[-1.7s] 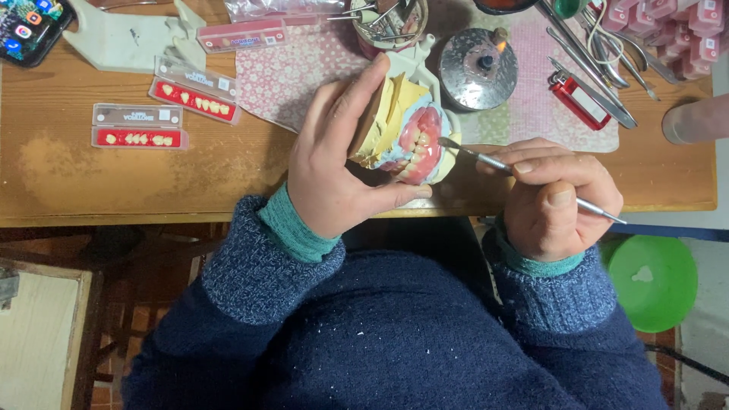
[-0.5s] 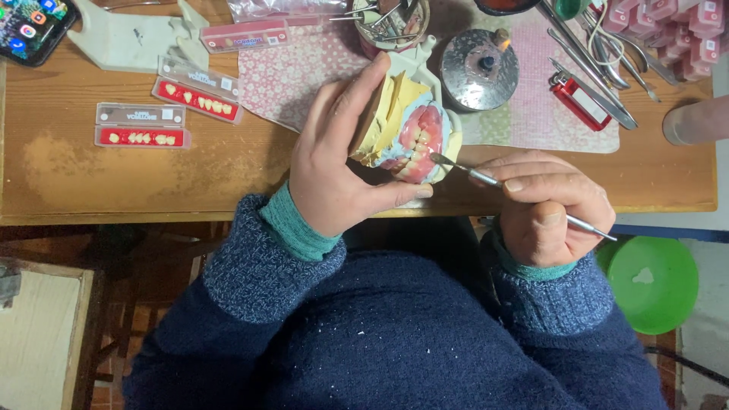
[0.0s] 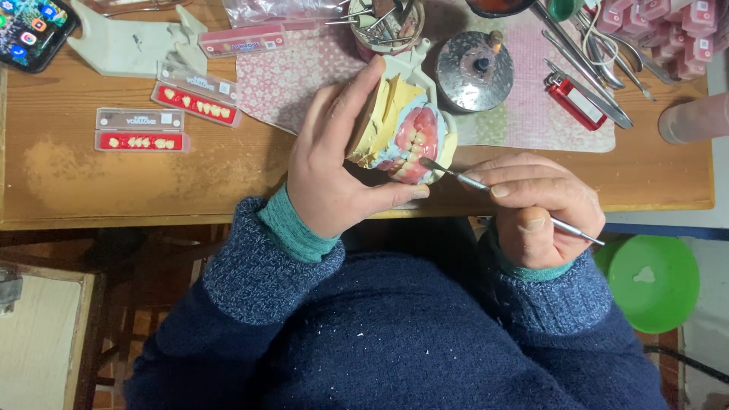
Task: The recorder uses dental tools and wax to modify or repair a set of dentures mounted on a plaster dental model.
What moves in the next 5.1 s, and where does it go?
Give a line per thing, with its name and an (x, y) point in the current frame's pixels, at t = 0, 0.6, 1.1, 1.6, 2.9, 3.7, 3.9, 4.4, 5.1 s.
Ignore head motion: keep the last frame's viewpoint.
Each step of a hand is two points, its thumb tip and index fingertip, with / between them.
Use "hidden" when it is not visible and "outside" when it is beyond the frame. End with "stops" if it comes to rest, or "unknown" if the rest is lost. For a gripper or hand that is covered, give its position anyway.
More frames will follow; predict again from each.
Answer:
plaster denture model on hinged articulator: (402, 123) (402, 122) (410, 125) (409, 119) (422, 155) (351, 106) (340, 110) (335, 120) (325, 125)
metal wax spatula: (511, 202) (523, 184) (604, 51) (614, 69) (511, 103) (462, 92) (447, 90) (527, 114) (544, 108)
left hand: (417, 192)/(371, 70) (421, 193)/(371, 67) (419, 195)/(380, 59) (419, 189)/(376, 52) (354, 141)/(345, 24) (342, 102)/(291, 41) (331, 110)/(270, 59) (331, 131)/(271, 67) (334, 148)/(298, 82)
right hand: (538, 209)/(508, 191) (545, 194)/(520, 177) (618, 37)/(588, 39) (631, 61)/(598, 59) (433, 210)/(491, 140) (423, 137)/(444, 107) (422, 133)/(437, 110) (515, 113)/(521, 76) (550, 103)/(524, 96)

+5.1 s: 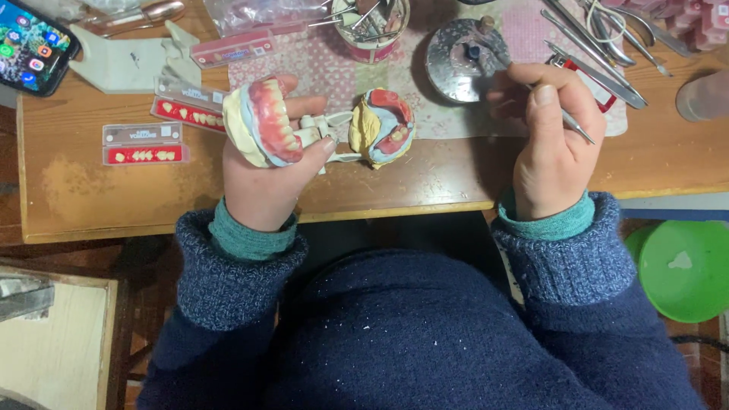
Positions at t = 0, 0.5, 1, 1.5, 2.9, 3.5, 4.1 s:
metal wax spatula: (538, 91) (534, 94) (535, 96) (533, 95) (532, 97) (526, 97) (431, 191)
left hand: (328, 147)/(290, 85) (329, 147)/(303, 97) (327, 144)/(309, 108) (324, 139)/(308, 109) (323, 140)/(308, 111) (323, 139)/(308, 110) (326, 135)/(307, 101)
right hand: (543, 85)/(517, 80) (535, 92)/(514, 89) (532, 93)/(513, 88) (531, 93)/(512, 89) (530, 92)/(513, 89) (524, 96)/(507, 90) (428, 203)/(412, 174)

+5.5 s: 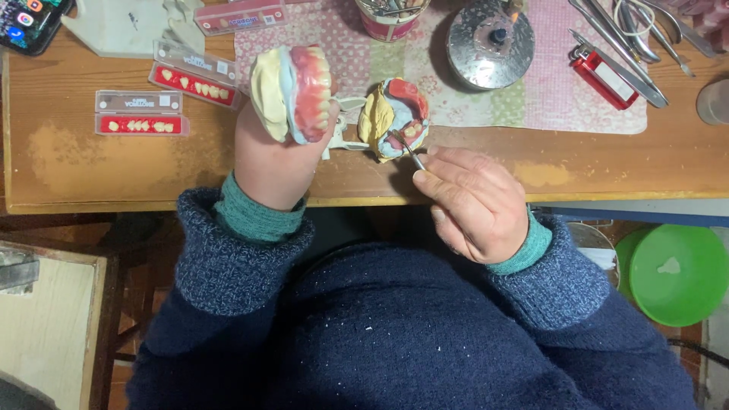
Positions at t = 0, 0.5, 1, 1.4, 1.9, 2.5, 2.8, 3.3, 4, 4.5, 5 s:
metal wax spatula: (437, 191) (435, 192) (438, 196) (435, 190) (440, 188) (434, 188) (440, 190) (587, 58) (602, 50) (464, 163) (454, 173)
left hand: (336, 113)/(316, 76) (338, 112)/(325, 71) (340, 115)/(319, 72) (341, 110)/(321, 70) (341, 112)/(324, 70) (341, 110)/(326, 70) (342, 109)/(324, 69) (317, 101)/(311, 66) (312, 102)/(312, 70) (312, 97)/(311, 64) (311, 94)/(310, 61)
right hand: (436, 203)/(422, 176) (436, 207)/(422, 180) (441, 209)/(425, 187) (437, 205)/(422, 176) (442, 205)/(426, 182) (434, 205)/(414, 178) (444, 207)/(422, 185) (601, 59)/(594, 48) (639, 45)/(602, 41) (471, 169)/(459, 156) (454, 181)/(443, 166)

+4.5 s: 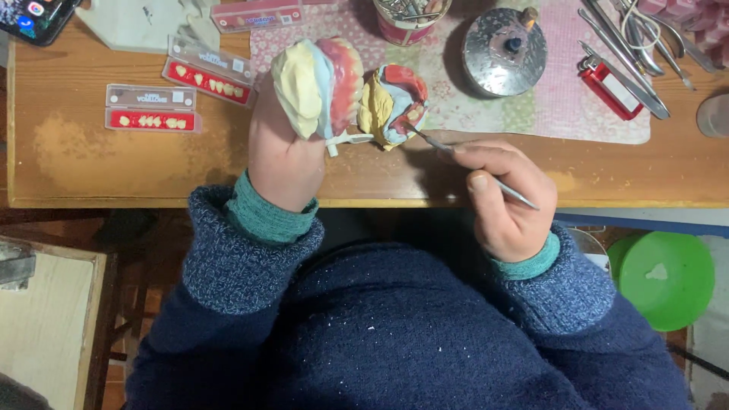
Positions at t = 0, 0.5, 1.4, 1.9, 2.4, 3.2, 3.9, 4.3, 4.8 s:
plaster denture model on hinged articulator: (347, 98) (347, 98) (343, 97) (342, 98) (340, 98) (333, 95) (321, 79) (338, 74) (394, 43)
metal wax spatula: (472, 166) (461, 176) (458, 170) (458, 173) (467, 172) (622, 65) (622, 58) (586, 95) hidden
left hand: (322, 96)/(322, 63) (321, 93)/(322, 60) (320, 97)/(317, 59) (322, 96)/(319, 59) (318, 96)/(323, 63) (324, 101)/(303, 51) (329, 87)/(306, 27) (327, 106)/(268, 17) (220, 145)/(209, 129)
right hand: (478, 172)/(466, 159) (461, 184)/(451, 169) (455, 177)/(445, 162) (454, 180)/(446, 165) (468, 179)/(456, 166) (642, 67)/(624, 52) (595, 117)/(625, 56) (570, 105)/(572, 98) (437, 181)/(435, 170)

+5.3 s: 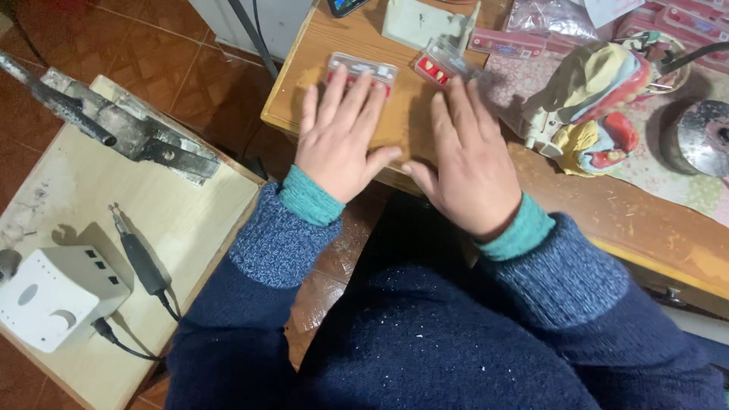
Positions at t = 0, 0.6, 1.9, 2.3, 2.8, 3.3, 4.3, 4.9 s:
clear case of teeth on red strip: (447, 66) (400, 101) (396, 104) (392, 127) stops
clear case of teeth on red strip: (362, 74) (326, 86) stops
black rotary handpiece with pink bur: (139, 259) (139, 259) (139, 259) (139, 259) (139, 259) (139, 259) (291, 242) (281, 267)
left hand: (400, 150)/(376, 84) (375, 106)/(379, 99) (374, 105)/(366, 103) (383, 169)/(379, 164) (365, 264)/(360, 254) (255, 263)/(254, 263) (284, 297)/(279, 291) (134, 315)/(134, 306)
right hand: (408, 168)/(435, 98) (406, 180)/(408, 118) (397, 186)/(400, 116) (409, 192)/(404, 160) (382, 242)/(376, 252) (329, 282)/(316, 280) (277, 218)/(278, 233) (255, 249)/(260, 266)

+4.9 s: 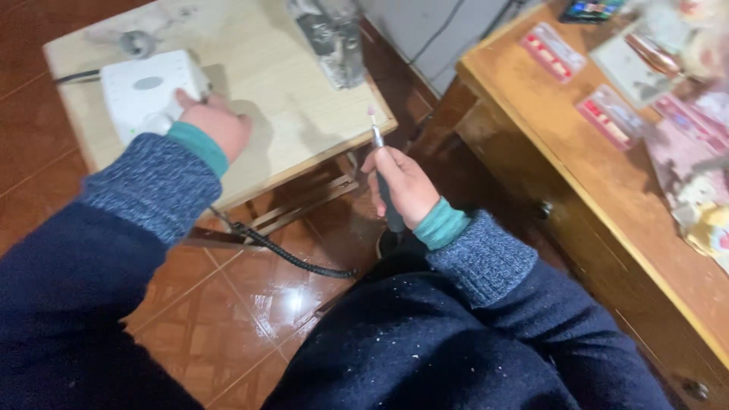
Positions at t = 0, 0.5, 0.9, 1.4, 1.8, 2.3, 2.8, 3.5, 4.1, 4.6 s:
small artificial tooth: hidden (353, 186) (421, 193) (425, 198) (424, 201) (421, 200) stops
black rotary handpiece with pink bur: (386, 182) (394, 198) (449, 203) (449, 204) (449, 207) (447, 206) stops
left hand: (234, 130)/(236, 123) (351, 191)/(348, 181) (415, 196)/(417, 184) (423, 202)/(424, 191) (419, 202)/(422, 193) (419, 202)/(419, 192) (415, 200)/(416, 192) (417, 199)/(417, 191) stops
right hand: (381, 151)/(370, 168) (376, 206)/(374, 193) (413, 210)/(439, 208) (417, 214)/(439, 211) (416, 215)/(439, 210) (414, 212)/(441, 208) (413, 213)/(442, 209) (411, 212)/(444, 208) (417, 207)/(429, 211) (417, 206)/(436, 209)

